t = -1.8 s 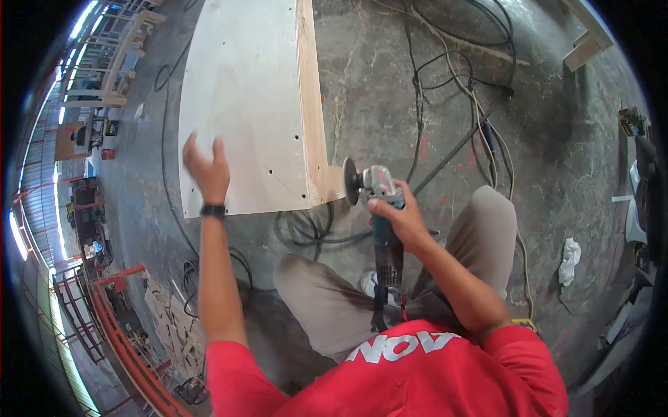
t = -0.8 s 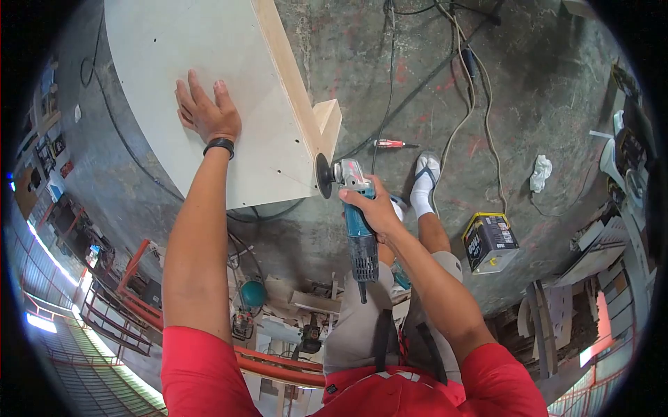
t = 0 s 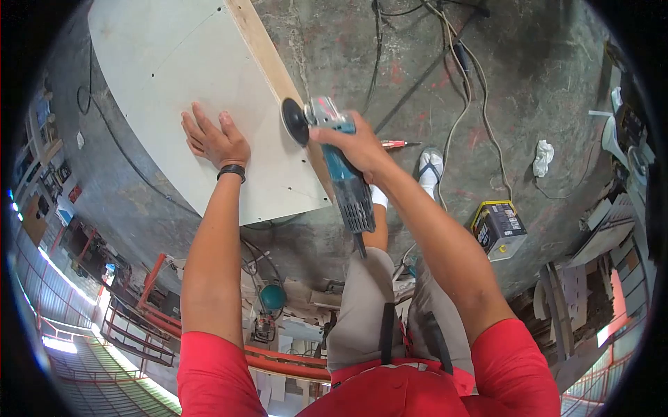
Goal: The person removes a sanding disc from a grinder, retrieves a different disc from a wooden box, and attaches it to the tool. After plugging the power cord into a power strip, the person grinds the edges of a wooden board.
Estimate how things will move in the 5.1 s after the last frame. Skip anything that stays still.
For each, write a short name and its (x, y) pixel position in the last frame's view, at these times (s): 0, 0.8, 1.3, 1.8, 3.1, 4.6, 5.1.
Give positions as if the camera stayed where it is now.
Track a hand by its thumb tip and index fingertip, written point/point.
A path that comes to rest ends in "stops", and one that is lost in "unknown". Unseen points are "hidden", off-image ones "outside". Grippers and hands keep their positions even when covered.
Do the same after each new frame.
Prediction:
blue angle grinder with sanding disc: (338, 162) (436, 212) (458, 215) (384, 209) (364, 192) (362, 188) (369, 214)
left hand: (225, 114)/(195, 103) (289, 132)/(282, 101) (344, 200)/(338, 163) (260, 100)/(232, 78) unknown
right hand: (314, 133)/(331, 120) (435, 193)/(436, 180) (462, 200)/(460, 191) (375, 194)/(380, 180) (352, 177)/(363, 164) (347, 169)/(359, 156) (355, 198)/(366, 184)

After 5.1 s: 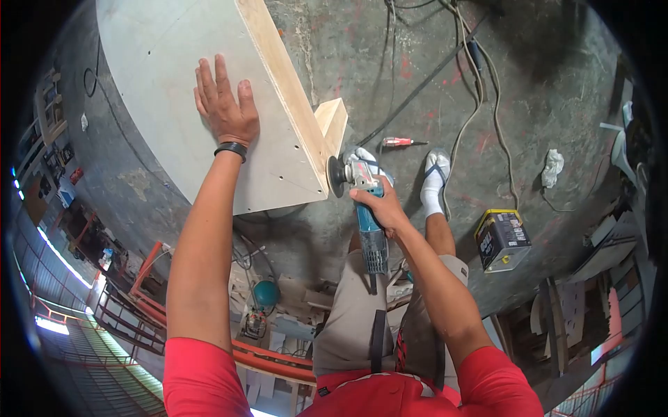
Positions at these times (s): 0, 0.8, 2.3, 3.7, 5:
blue angle grinder with sanding disc: (366, 212) (335, 165) (320, 115) (276, 13) (287, 28)
left hand: (247, 82)/(220, 55) (231, 86)/(210, 56) (172, 34)/(143, 49) (156, 25)/(135, 50) outside/(132, 8)
right hand: (352, 192)/(365, 178) (307, 135)/(329, 129) (296, 81)/(323, 80) outside outside/(295, 15)

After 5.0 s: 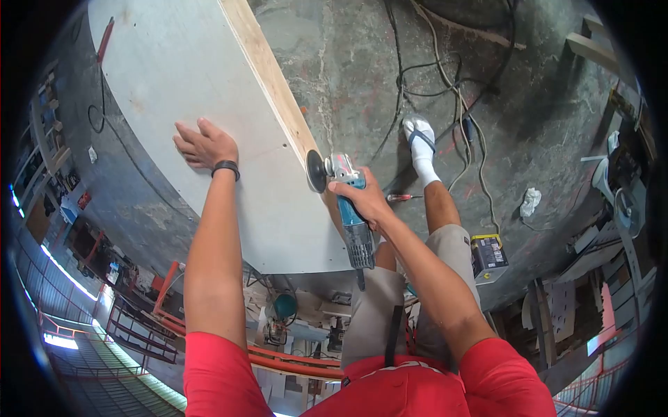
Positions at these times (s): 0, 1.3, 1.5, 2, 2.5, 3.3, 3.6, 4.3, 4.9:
blue angle grinder with sanding disc: (350, 206) (340, 187) (326, 156) (353, 221) (313, 137) (314, 133) (313, 134) (253, 3) (293, 90)
left hand: (202, 116)/(177, 123) (202, 118)/(177, 124) (203, 118)/(177, 125) (203, 119)/(176, 126) (201, 119)/(174, 123) (202, 119)/(175, 123) (203, 119)/(175, 123) (157, 26)/(134, 36) unknown
right hand: (331, 186)/(347, 175) (319, 163)/(337, 153) (301, 128)/(322, 119) (336, 200)/(352, 190) (288, 109)/(312, 106) (289, 102)/(312, 104) (287, 100)/(312, 103) outside (268, 61)/(302, 68)

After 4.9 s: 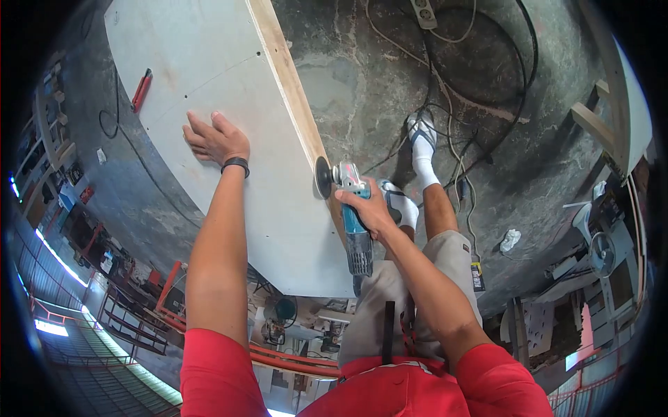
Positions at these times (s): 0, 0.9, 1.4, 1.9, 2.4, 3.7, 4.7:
blue angle grinder with sanding disc: (352, 215) (337, 159) (336, 160) (309, 83) (324, 125) outside outside
right hand: (338, 195)/(354, 184) (316, 133)/(335, 124) (315, 133)/(336, 129) (283, 48)/(304, 55) (302, 91)/(322, 95) outside outside

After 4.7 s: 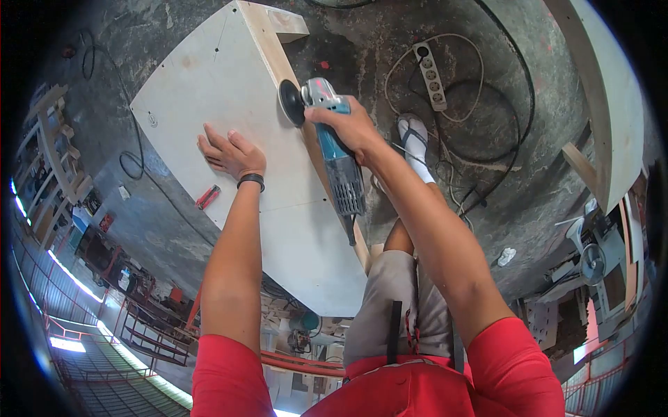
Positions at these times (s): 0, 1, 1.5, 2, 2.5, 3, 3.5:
blue angle grinder with sanding disc: (333, 143) (317, 104) (323, 117) (321, 109) (291, 43) (286, 33) (289, 35)
right hand: (308, 114)/(326, 106) (289, 73)/(310, 72) (298, 85)/(316, 86) (295, 78)/(308, 83) (263, 12)/(279, 19) (257, 3)/(274, 11) (261, 4)/(281, 12)

